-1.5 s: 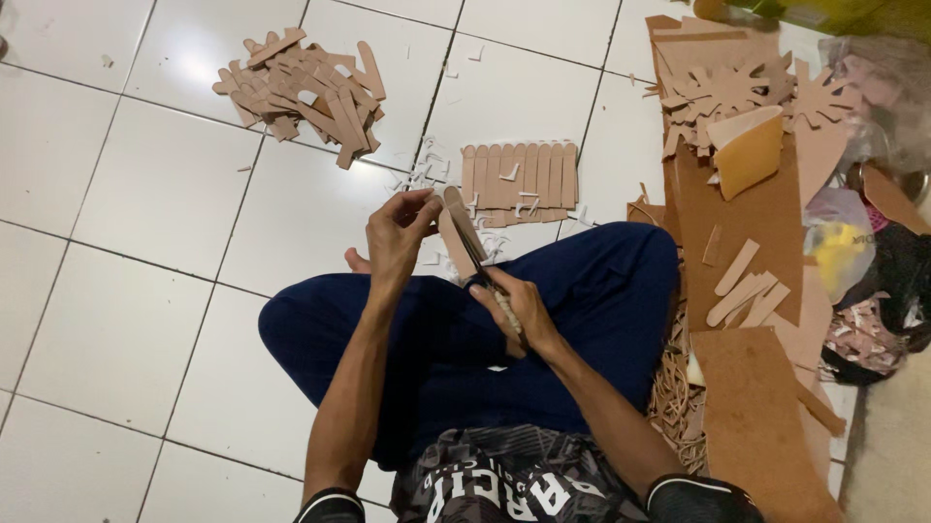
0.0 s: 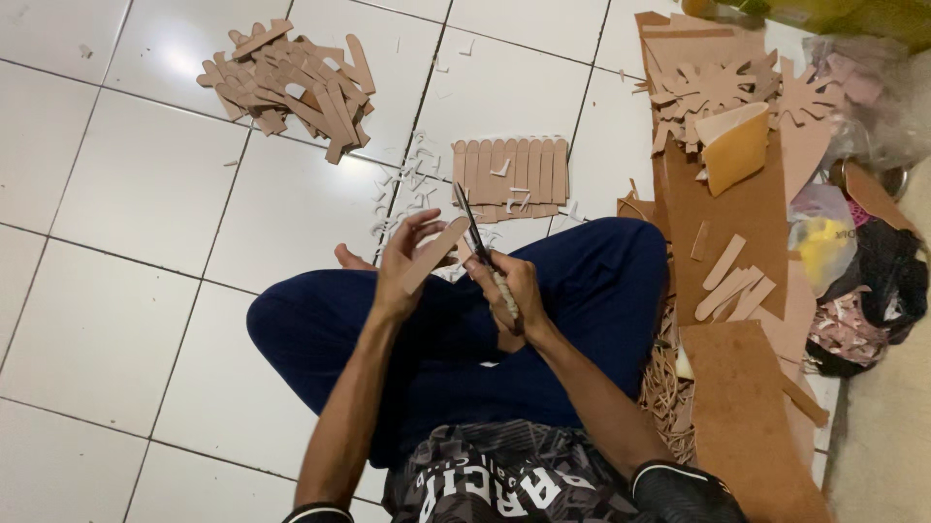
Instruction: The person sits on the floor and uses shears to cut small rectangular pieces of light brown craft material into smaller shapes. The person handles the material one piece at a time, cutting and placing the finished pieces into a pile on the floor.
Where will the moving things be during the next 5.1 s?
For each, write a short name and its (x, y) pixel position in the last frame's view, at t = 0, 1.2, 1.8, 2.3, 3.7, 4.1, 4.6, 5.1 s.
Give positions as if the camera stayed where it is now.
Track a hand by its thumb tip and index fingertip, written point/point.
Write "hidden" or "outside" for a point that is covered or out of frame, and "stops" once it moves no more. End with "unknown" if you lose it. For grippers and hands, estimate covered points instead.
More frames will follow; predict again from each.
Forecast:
metal shears with wrapped handles: (487, 261) (476, 265) (503, 252) (501, 253) (485, 276) (493, 277) (472, 279) (492, 273)
light brown round-ended strip: (435, 254) (409, 186) (392, 204) hidden hidden hidden hidden hidden
light brown round-ended strip: (465, 251) (465, 251) (465, 251) (465, 251) (456, 263) (457, 266) (455, 275) (460, 282)
left hand: (443, 240)/(438, 207) (434, 223)/(425, 201) (385, 184)/(363, 153) (424, 201)/(409, 192) (418, 232)/(418, 211) (421, 239)/(418, 214) (420, 244)/(416, 227) (448, 247)/(443, 224)
right hand: (468, 263)/(470, 267) (461, 269)/(469, 283) (490, 253)/(491, 276) (490, 252)/(486, 274) (479, 289)/(491, 263) (487, 290)/(497, 265) (457, 295)/(458, 283) (479, 284)/(482, 298)

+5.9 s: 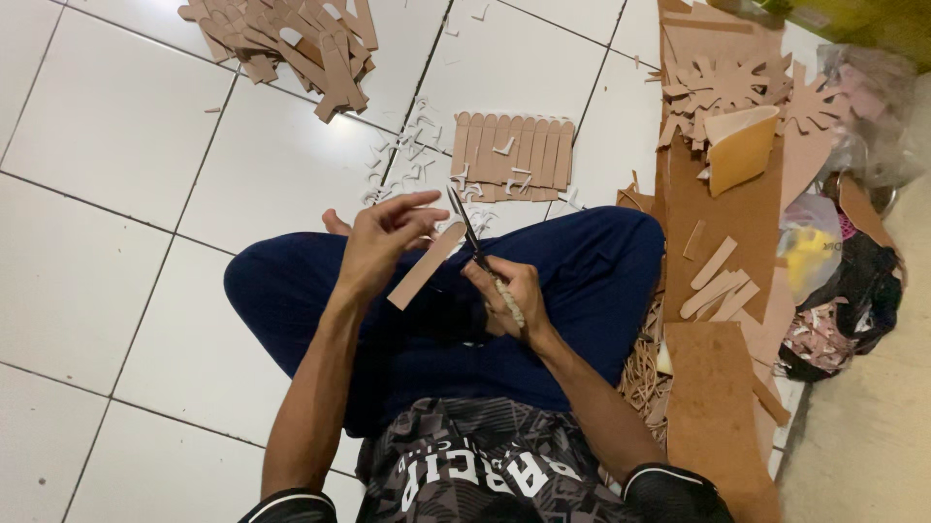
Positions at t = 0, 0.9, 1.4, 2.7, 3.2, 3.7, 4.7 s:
metal shears with wrapped handles: (482, 260) (471, 248) (472, 252) (500, 234) (494, 234) (477, 231) (481, 227)
light brown round-ended strip: (426, 266) (400, 183) (409, 170) (312, 63) (306, 52) (306, 52) hidden
wide sheet of joined light brown strips: (512, 151) (512, 151) (512, 151) (512, 151) (512, 151) (517, 151) (467, 126)
left hand: (431, 219)/(436, 197) (438, 209)/(425, 193) (427, 212)/(422, 190) (353, 122)/(361, 90) (407, 138)/(406, 110) (476, 147)/(457, 101) (439, 138)/(438, 121)
right hand: (468, 267)/(470, 278) (457, 256)/(457, 262) (459, 261)/(467, 278) (486, 240)/(482, 254) (482, 240)/(478, 253) (468, 239)/(465, 258) (474, 236)/(466, 233)

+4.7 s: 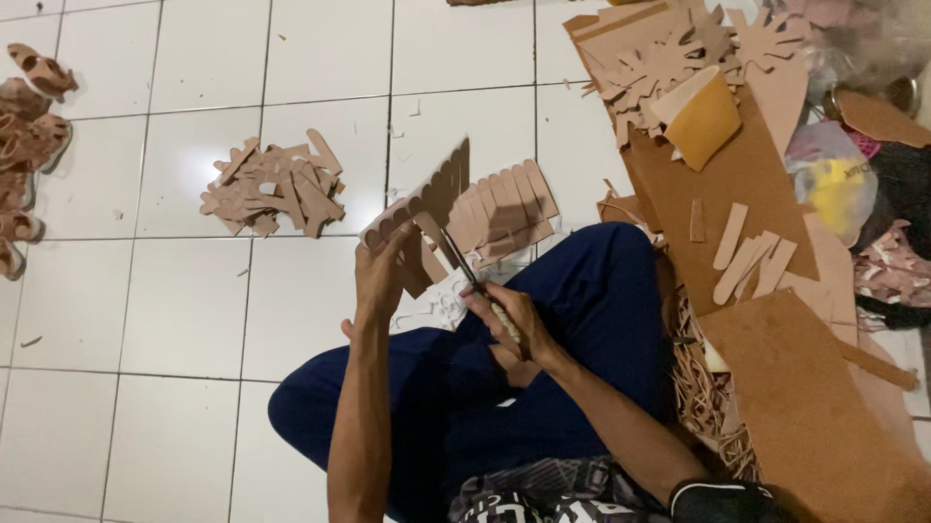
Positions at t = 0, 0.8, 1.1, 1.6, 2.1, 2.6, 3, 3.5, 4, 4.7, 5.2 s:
metal shears with wrapped handles: (476, 286) (490, 277) (500, 262) (479, 298) (482, 310) (481, 292) (481, 285) (476, 288) (472, 287) (467, 294) (472, 302)
wide sheet of joined light brown strips: (420, 212) (478, 244) (489, 244) stops
short section of joined light brown strips: hidden hidden (415, 296) (396, 284) (411, 284) (408, 300) (359, 330) stops
light brown round-ended strip: hidden hidden hidden (413, 275) (447, 277) (463, 289) (440, 293) (453, 316) (424, 305) (391, 262) (390, 245)
left hand: (408, 228)/(407, 212) (433, 260)/(429, 226) (412, 256)/(417, 239) (397, 248)/(396, 233) (415, 251)/(410, 237) (431, 262)/(427, 244) (426, 267)/(422, 248) (444, 279)/(438, 258) (450, 285)/(430, 261) (426, 273)/(416, 261) (417, 277)/(405, 254)
right hand: (470, 298)/(466, 296) (477, 286)/(475, 289) (483, 275)/(488, 278) (467, 311)/(478, 327) (456, 310)/(460, 309) (463, 302)/(470, 305) (466, 299)/(471, 304) (466, 300)/(466, 291) (457, 301)/(463, 301) (457, 309)/(468, 315) (463, 314)/(478, 325)

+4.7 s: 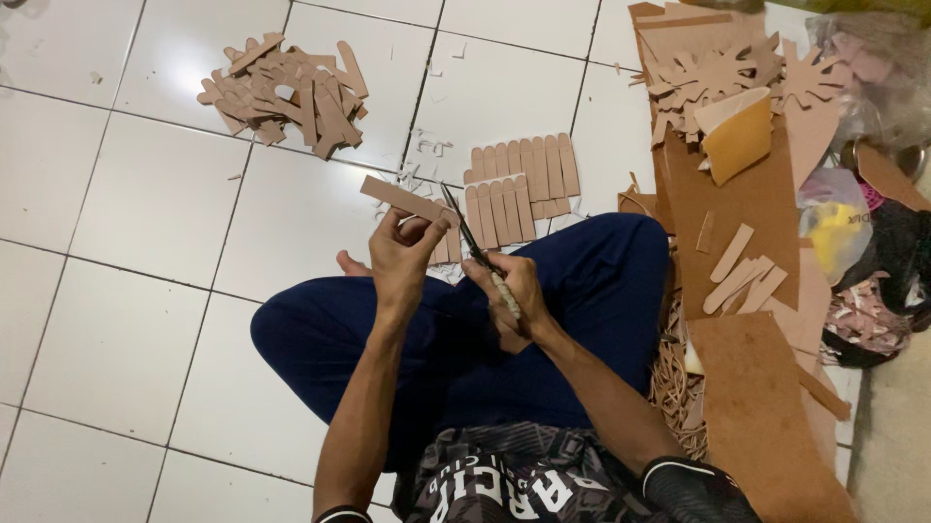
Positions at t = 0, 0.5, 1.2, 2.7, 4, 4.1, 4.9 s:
metal shears with wrapped handles: (477, 253) (478, 262) (499, 257) (509, 254) (485, 261) (481, 269) (485, 252)
short section of joined light brown strips: (442, 240) (442, 240) (442, 240) (442, 240) (418, 214) (419, 212) (470, 228)
light brown round-ended strip: (409, 200) (409, 184) (415, 186) (313, 132) hidden hidden hidden
light brown round-ended strip: hidden hidden hidden hidden (429, 225) (432, 222) (463, 254)
left hand: (443, 221)/(433, 207) (431, 223)/(420, 198) (432, 228)/(416, 199) (303, 96)/(278, 67) (409, 196)/(404, 182) (407, 192)/(405, 179) (444, 217)/(442, 206)
right hand: (465, 265)/(472, 275) (468, 272)/(477, 287) (486, 272)/(510, 249) (499, 258)/(497, 275) (474, 273)/(477, 272) (467, 278)/(470, 273) (474, 260)/(478, 270)

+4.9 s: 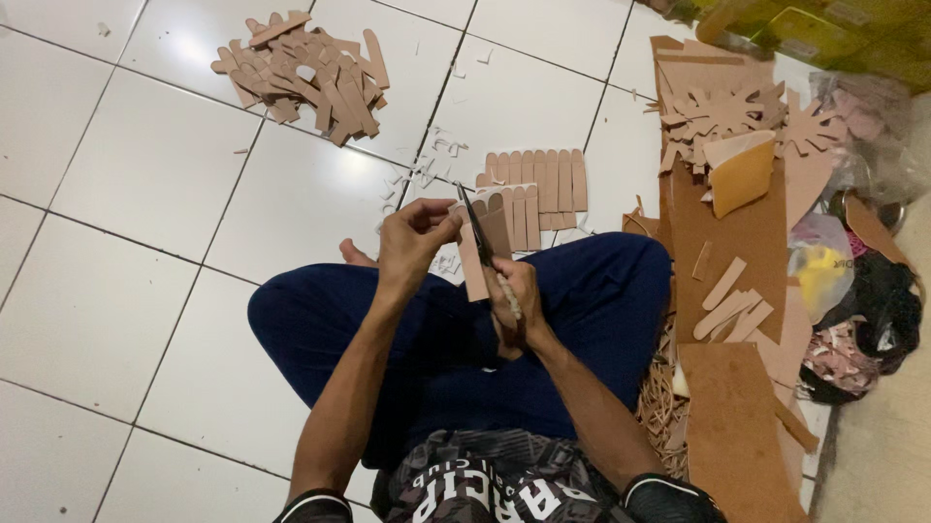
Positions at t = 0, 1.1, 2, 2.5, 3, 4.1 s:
metal shears with wrapped handles: (489, 257) (482, 232) (484, 219) stops
light brown round-ended strip: (470, 256) (443, 230) (448, 219) stops
left hand: (456, 217)/(454, 206) (460, 232)/(450, 196) (469, 213)/(463, 187) stops
right hand: (478, 263)/(479, 274) (470, 239)/(467, 248) (478, 222)/(465, 235) stops

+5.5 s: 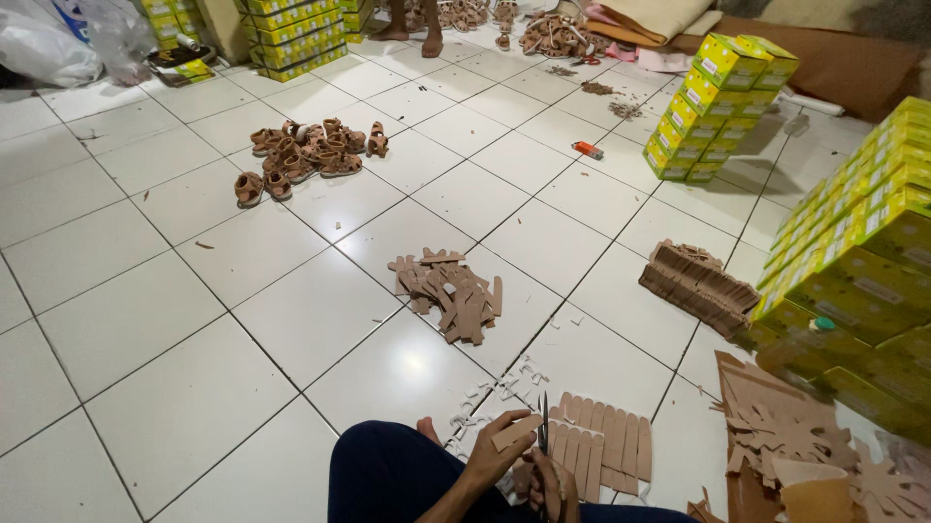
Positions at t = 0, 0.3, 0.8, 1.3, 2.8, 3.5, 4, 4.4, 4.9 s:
metal shears with wrapped handles: (545, 446) (547, 446) (546, 448) (543, 448) (541, 455) (542, 455) (539, 455) (534, 465) (541, 465)
light brown round-ended strip: (516, 431) (517, 432) (516, 433) (515, 433) (515, 436) (516, 435) (512, 437) (500, 438) (490, 446)
right hand: (536, 441)/(519, 453) (535, 443)/(519, 455) (536, 445)/(521, 458) (536, 449)/(521, 462) (534, 455)/(519, 466) (535, 453)/(520, 467) (532, 456)/(517, 467) (521, 466)/(515, 475) (528, 469)/(521, 463)

